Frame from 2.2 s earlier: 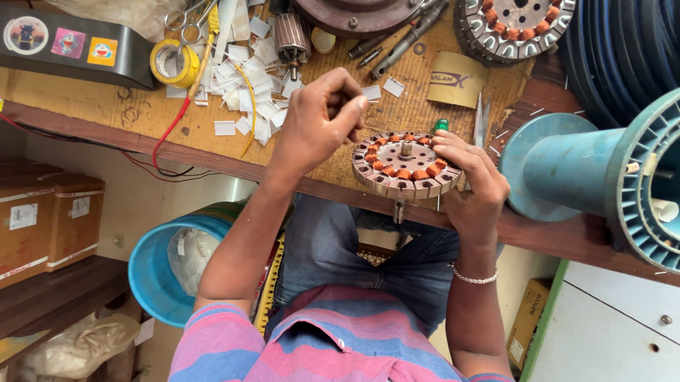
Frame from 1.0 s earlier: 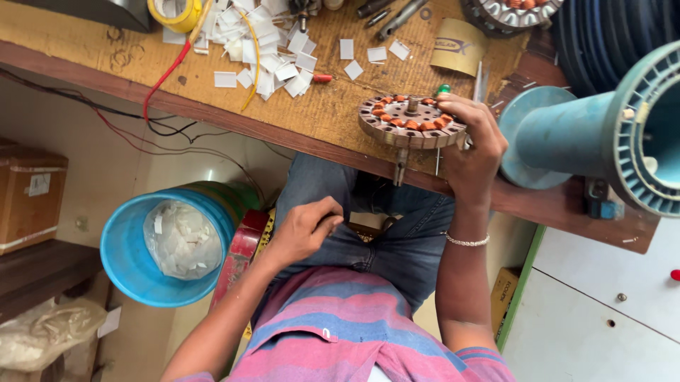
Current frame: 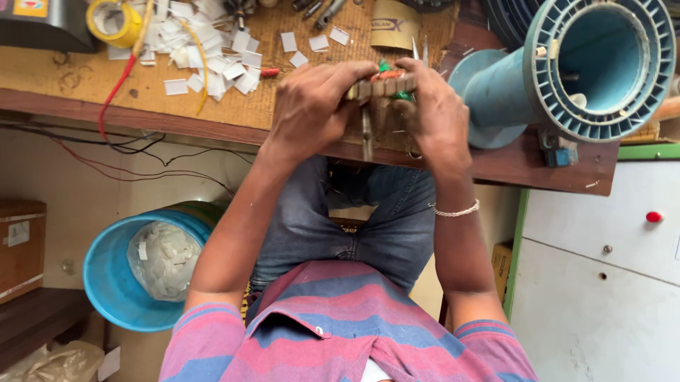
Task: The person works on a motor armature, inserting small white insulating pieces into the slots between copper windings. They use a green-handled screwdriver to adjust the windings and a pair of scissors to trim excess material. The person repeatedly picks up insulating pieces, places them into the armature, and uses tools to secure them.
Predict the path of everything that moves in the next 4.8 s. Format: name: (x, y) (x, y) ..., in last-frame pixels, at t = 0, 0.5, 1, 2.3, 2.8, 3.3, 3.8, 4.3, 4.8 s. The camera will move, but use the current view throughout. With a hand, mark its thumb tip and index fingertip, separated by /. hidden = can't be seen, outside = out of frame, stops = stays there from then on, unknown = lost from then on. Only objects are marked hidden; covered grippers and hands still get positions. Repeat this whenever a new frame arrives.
motor armature with copper windings and shaft: (380, 85) (345, 56) (332, 51) (334, 45) (336, 44) (337, 53) (336, 52) (340, 59) (345, 62)
green-handled screwdriver: (391, 79) (452, 65) (430, 31) (406, 49) (444, 41) (417, 35) (400, 65) (419, 37) (347, 31)
left hand: (352, 93)/(371, 61) (343, 68)/(347, 25) (331, 68)/(330, 24) (344, 59)/(341, 21) (338, 57)/(339, 21) (342, 68)/(349, 28) (347, 66)/(347, 22) (342, 81)/(337, 43) (227, 40)/(207, 6)
right hand: (396, 105)/(405, 61) (428, 66)/(450, 42) (400, 36)/outside (378, 62)/(431, 19) (421, 42)/outside (389, 44)/outside (369, 61)/(408, 45) (409, 50)/(433, 22) (430, 94)/(429, 86)

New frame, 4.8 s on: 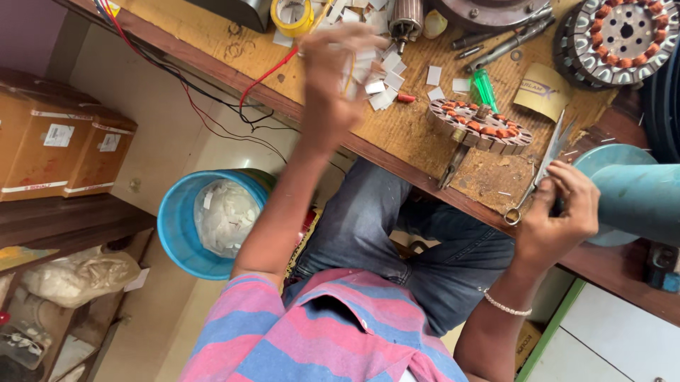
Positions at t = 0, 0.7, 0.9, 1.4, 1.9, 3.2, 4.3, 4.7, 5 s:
large steel scissors: (545, 170) (545, 170) (545, 170) (545, 170) (545, 170) (545, 170) (537, 218) (545, 253) (489, 240)
small white insulating piece: hidden (310, 43) (298, 35) hidden hidden outside (473, 139) (543, 212) (527, 220)
left hand: (382, 71)/(384, 42) (307, 45)/(306, 39) (290, 32)/(294, 29) outside unknown
right hand: (547, 178)/(550, 170) (571, 222)/(569, 220) (568, 220)/(567, 218) (551, 220)/(551, 218) (544, 220)/(546, 217) (532, 224)/(546, 220) (512, 260)/(555, 235) (472, 277)/(487, 253) (440, 298)/(441, 248)

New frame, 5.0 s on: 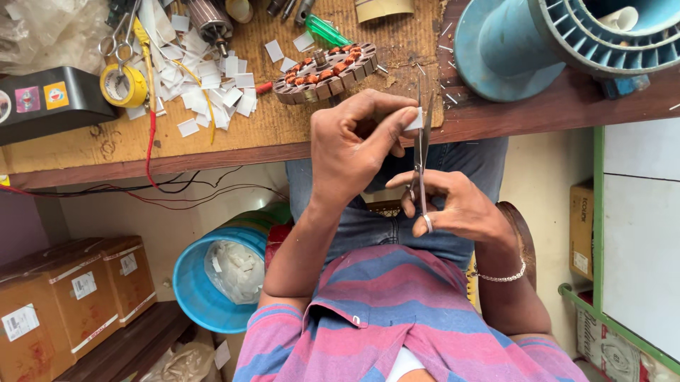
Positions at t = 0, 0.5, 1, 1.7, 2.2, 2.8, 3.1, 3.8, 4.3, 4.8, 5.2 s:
large steel scissors: (420, 154) (420, 152) (478, 109) (444, 86) stops
small white insulating piece: (413, 120) (414, 123) (413, 147) (408, 164) (393, 171) (379, 176) (378, 171) (389, 161) (385, 156) (373, 181) (374, 198)
left hand: (408, 111)/(411, 103) (412, 113)/(413, 114) (403, 153)/(409, 133) (400, 165)/(404, 157) (386, 172)/(388, 164) (374, 177)/(372, 175) (374, 173)/(367, 174) (386, 164)/(381, 157) (375, 162)/(376, 154) (371, 182)/(372, 178) (373, 200)/(369, 198)
right hand: (410, 235)/(391, 187) (411, 228)/(396, 190) (462, 168)/(479, 117) (418, 165)/(417, 144) (398, 173)/(399, 164) (384, 177)/(385, 166) (382, 171)/(383, 160) (388, 174)/(392, 143) (386, 153)/(390, 144) (377, 184)/(384, 177) (379, 198)/(382, 189)

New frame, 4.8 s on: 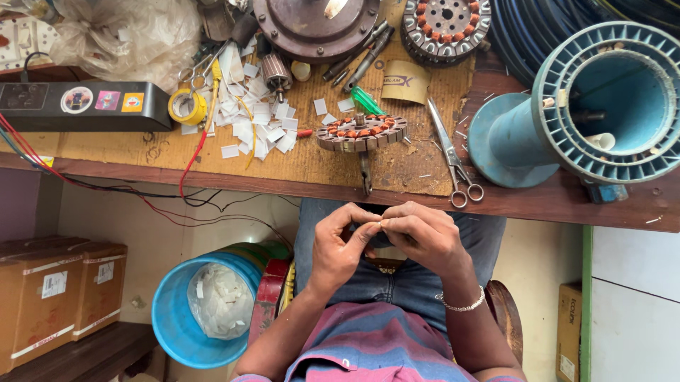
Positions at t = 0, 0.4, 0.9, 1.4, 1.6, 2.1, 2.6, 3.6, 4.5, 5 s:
small white insulating piece: (379, 224) (378, 237) (383, 226) (371, 224) (370, 226) (372, 257) (419, 229) (413, 144) (397, 138) (384, 137)
left hand: (377, 225)/(378, 222) (377, 238)/(374, 236) (381, 231)/(374, 229) (368, 229)/(361, 226) (368, 237)/(362, 229) (362, 266)/(362, 256) (382, 230)/(384, 176) (369, 140)/(366, 115) (383, 141)/(389, 116) (375, 143)/(378, 119)
right hand: (382, 227)/(390, 221) (383, 238)/(388, 230) (383, 224)/(390, 218) (377, 229)/(379, 222) (374, 234)/(377, 228) (374, 255)/(378, 252) (424, 232)/(419, 222) (419, 145)/(431, 138) (403, 137)/(408, 132) (391, 138)/(395, 132)

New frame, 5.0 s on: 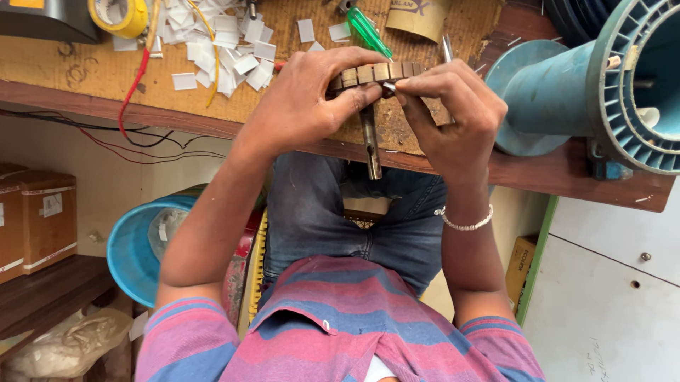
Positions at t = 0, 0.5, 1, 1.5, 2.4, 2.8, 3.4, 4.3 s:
motor armature with copper windings and shaft: (372, 79) (379, 79) (372, 79) (361, 80) (374, 141) (372, 142) (372, 115) (365, 124)
left hand: (376, 93)/(383, 59) (381, 96)/(376, 67) (380, 96)/(373, 67) (373, 101)/(357, 79) (364, 162)/(383, 120) (375, 162)/(375, 128) (381, 134)/(362, 108) (377, 157)/(356, 133)
right hand: (398, 89)/(406, 83) (398, 95)/(399, 90) (393, 95)/(387, 89) (392, 93)/(377, 89) (371, 158)/(391, 122) (374, 156)/(381, 124) (380, 136)/(382, 95) (379, 149)/(381, 126)

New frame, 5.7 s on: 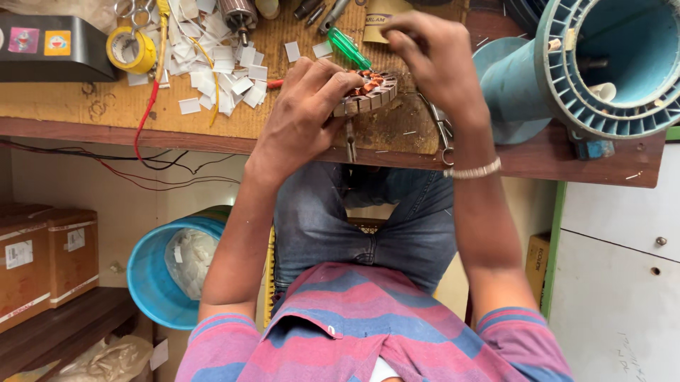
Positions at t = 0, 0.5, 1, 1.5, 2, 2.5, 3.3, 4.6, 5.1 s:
motor armature with copper windings and shaft: (356, 92) (351, 90) (346, 95) (334, 96) (349, 98) (354, 97) (346, 94) (351, 92) (356, 94)
green-handled screwdriver: (351, 52) (349, 46) (338, 48) (336, 51) (442, 136) (409, 130) (402, 144) (415, 127) (400, 152)
left hand: (345, 117)/(358, 78) (349, 116)/(363, 76) (340, 111)/(361, 70) (321, 123)/(334, 69) (348, 117)/(359, 78) (356, 110)/(368, 72) (359, 122)/(356, 85) (356, 118)/(355, 82) (346, 112)/(360, 78)
right hand: (385, 42)/(382, 28) (363, 45)/(349, 15) (358, 51)/(345, 24) (354, 55)/(340, 20) (438, 125)/(503, 101) (399, 125)/(457, 113) (400, 140)/(450, 131) (406, 124)/(450, 111) (396, 139)/(434, 150)

